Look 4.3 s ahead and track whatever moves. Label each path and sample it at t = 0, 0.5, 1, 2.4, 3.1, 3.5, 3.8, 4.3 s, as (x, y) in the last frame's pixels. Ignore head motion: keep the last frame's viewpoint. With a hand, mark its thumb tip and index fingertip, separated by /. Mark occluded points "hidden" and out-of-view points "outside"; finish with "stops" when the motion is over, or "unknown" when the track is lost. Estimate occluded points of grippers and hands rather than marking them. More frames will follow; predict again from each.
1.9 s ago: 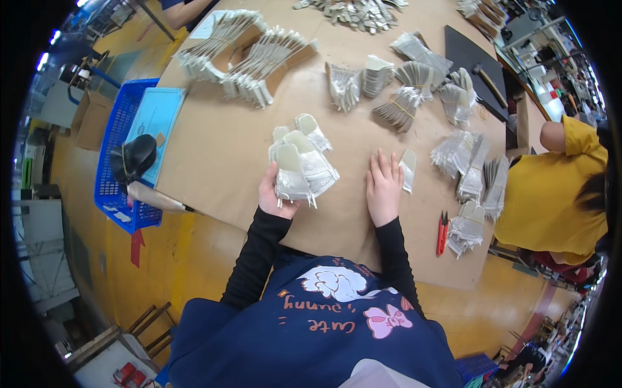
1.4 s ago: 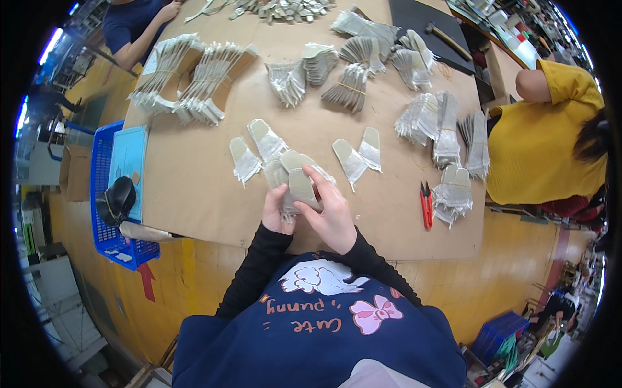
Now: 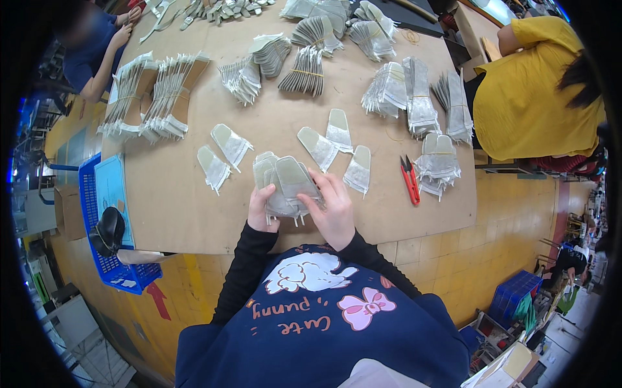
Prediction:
stack of grey-white shoe pieces: (274, 184) (278, 185) (258, 185) (269, 186) (257, 186) (268, 188) (279, 191) (259, 182)
grey-white shoe piece: (296, 182) (308, 188) (319, 188) stops
grey-white shoe piece: hidden hidden (282, 181) hidden (297, 192) stops
grey-white shoe piece: hidden hidden hidden (284, 199) (357, 207) stops
grey-white shoe piece: hidden hidden hidden hidden hidden (286, 193) (311, 204) (348, 182)
left hand: (272, 187)/(282, 172) (291, 198)/(283, 172) (259, 184)/(254, 166) (277, 192)/(274, 173) (258, 187)/(256, 173) (270, 192)/(263, 177) (286, 201)/(287, 181) (248, 182)/(266, 169)
right hand: (304, 197)/(312, 171) (307, 197)/(313, 171) (331, 188)/(336, 168) (301, 195)/(302, 181) (373, 199)/(377, 183) (335, 199)/(335, 184) (312, 207)/(318, 203) (352, 184)/(347, 177)

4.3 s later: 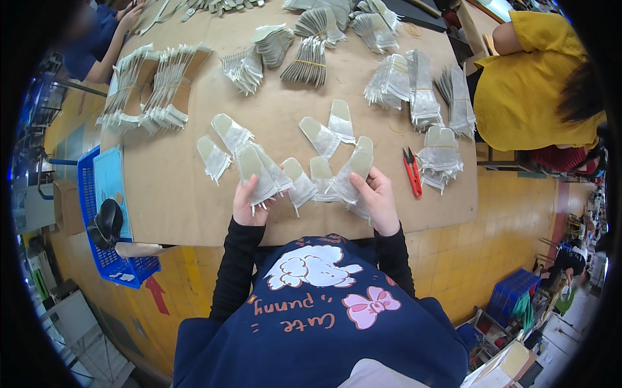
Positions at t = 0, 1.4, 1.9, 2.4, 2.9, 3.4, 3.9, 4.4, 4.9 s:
stack of grey-white shoe pieces: (259, 173) (249, 174) (251, 177) (278, 176) (281, 173) (264, 170) (259, 172) (258, 172) (271, 172)
grey-white shoe piece: (350, 173) (406, 173) (401, 157) (387, 149) stops
grey-white shoe piece: hidden hidden hidden (285, 178) (308, 185) (408, 156) (389, 172) (364, 152) (405, 170)
left hand: (248, 173)/(266, 159) (230, 170)/(247, 159) (233, 172)/(250, 162) (262, 176)/(273, 167) (291, 186)/(288, 168) (250, 175)/(262, 168) (246, 172)/(253, 162) (244, 175)/(250, 165) (261, 175)/(265, 165)
right hand: (353, 175)/(349, 169) (409, 174)/(423, 153) (403, 159)/(420, 134) (393, 147)/(398, 131) (321, 185)/(321, 172) (418, 158)/(422, 148) (395, 171)/(400, 159) (369, 161)/(375, 149) (413, 174)/(418, 160)

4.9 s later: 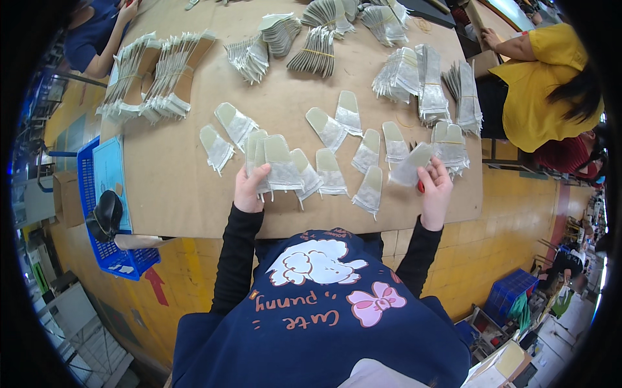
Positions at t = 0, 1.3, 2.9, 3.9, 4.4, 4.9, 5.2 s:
stack of grey-white shoe pieces: (275, 163) (293, 167) (233, 175) (314, 159) (303, 154) (303, 152) (303, 159)
grey-white shoe piece: (411, 165) (397, 194) hidden hidden hidden hidden hidden
left hand: (264, 166)/(268, 156) (295, 168)/(304, 160) (212, 172)/(232, 161) (309, 169)/(315, 153) (305, 161)/(308, 145) (286, 154)/(303, 142) (288, 161)/(304, 145)
right hand: (419, 169)/(424, 155) (398, 195)/(410, 177) (359, 185)/(358, 167) (336, 159)/(336, 141) (325, 151)/(328, 134) (335, 157)/(339, 143) (337, 163)/(341, 147)

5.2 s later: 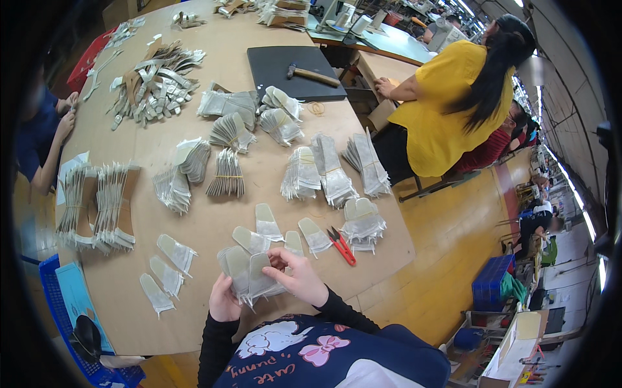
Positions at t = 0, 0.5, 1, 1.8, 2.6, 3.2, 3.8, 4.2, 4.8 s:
stack of grey-white shoe pieces: (239, 272) (245, 269) (240, 272) (202, 270) (272, 297) (138, 314) (238, 290) (238, 285) (204, 282)
grey-white shoe piece: (301, 285) (301, 285) (301, 285) (301, 285) (294, 304) hidden hidden hidden hidden
grey-white shoe piece: (260, 275) (291, 259) (299, 254) (317, 276) hidden hidden hidden hidden hidden
grey-white shoe piece: hidden hidden hidden hidden hidden hidden (249, 283) (258, 284) (332, 238)
left hand: (227, 277)/(237, 259) (236, 279)/(246, 259) (227, 282)/(237, 259) (188, 282)/(196, 259) (271, 308)/(274, 291) (139, 318)/(133, 308) (233, 292)/(237, 277) (242, 293)/(239, 274) (196, 283)/(200, 268)
right hand: (266, 270)/(266, 255) (305, 253)/(302, 239) (316, 247)/(314, 233) (328, 264)/(325, 254) (290, 284)/(284, 273) (272, 282)/(263, 272) (263, 279)/(258, 269) (262, 286)/(259, 271) (337, 236)/(340, 221)

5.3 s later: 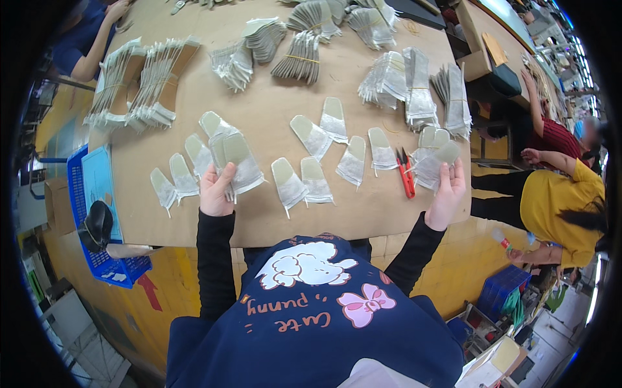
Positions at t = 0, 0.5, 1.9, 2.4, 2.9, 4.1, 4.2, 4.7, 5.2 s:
stack of grey-white shoe pieces: (236, 162) (236, 160) (172, 197) (161, 205) (258, 213) (251, 187) (250, 187) (257, 187) (257, 189)
grey-white shoe piece: (315, 180) (315, 180) (315, 180) (315, 180) (315, 180) (315, 180) (315, 180) (335, 190) (353, 198)
grey-white shoe piece: hidden hidden hidden hidden (265, 214) (358, 153) (357, 153) (324, 175) hidden
left hand: (230, 165)/(230, 150) (231, 167)/(227, 151) (174, 203)/(173, 194) (158, 207)/(158, 199) (258, 217)/(258, 201) (240, 187)/(244, 175) (240, 187)/(244, 175) (251, 185)/(255, 176) (253, 184)/(255, 177)
right hand: (445, 162)/(451, 150) (385, 152)/(395, 135) (344, 168)/(338, 153) (323, 171)/(316, 157) (279, 213)/(276, 197) (372, 148)/(369, 138) (370, 151)/(365, 142) (328, 183)/(333, 158) (356, 209)/(358, 198)

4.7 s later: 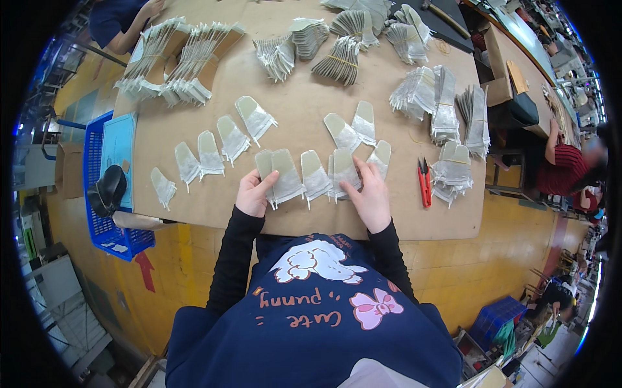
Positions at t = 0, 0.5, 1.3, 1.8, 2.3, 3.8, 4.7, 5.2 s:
stack of grey-white shoe pieces: (279, 177) (278, 178) (294, 177) (294, 174) (274, 169) (310, 143) (320, 142) (320, 142)
grey-white shoe piece: (379, 158) (379, 158) (379, 158) (376, 163) (393, 162) (458, 199) (389, 211) (393, 192)
grey-white shoe piece: (356, 189) (370, 200) (384, 206) (384, 206) (384, 206) (384, 206) (363, 199) (351, 195)
left hand: (274, 173)/(278, 166) (275, 173)/(278, 166) (298, 173)/(298, 163) (297, 167)/(302, 163) (265, 156)/(279, 156) (307, 142)/(302, 123) (367, 220)/(363, 204) (351, 195)/(357, 188)
right hand: (348, 182)/(356, 159) (372, 210)/(375, 200) (385, 199)/(395, 181) (376, 171)/(395, 148) (393, 164)/(411, 142) (456, 208)/(467, 189) (397, 213)/(400, 204) (393, 199)/(393, 186)

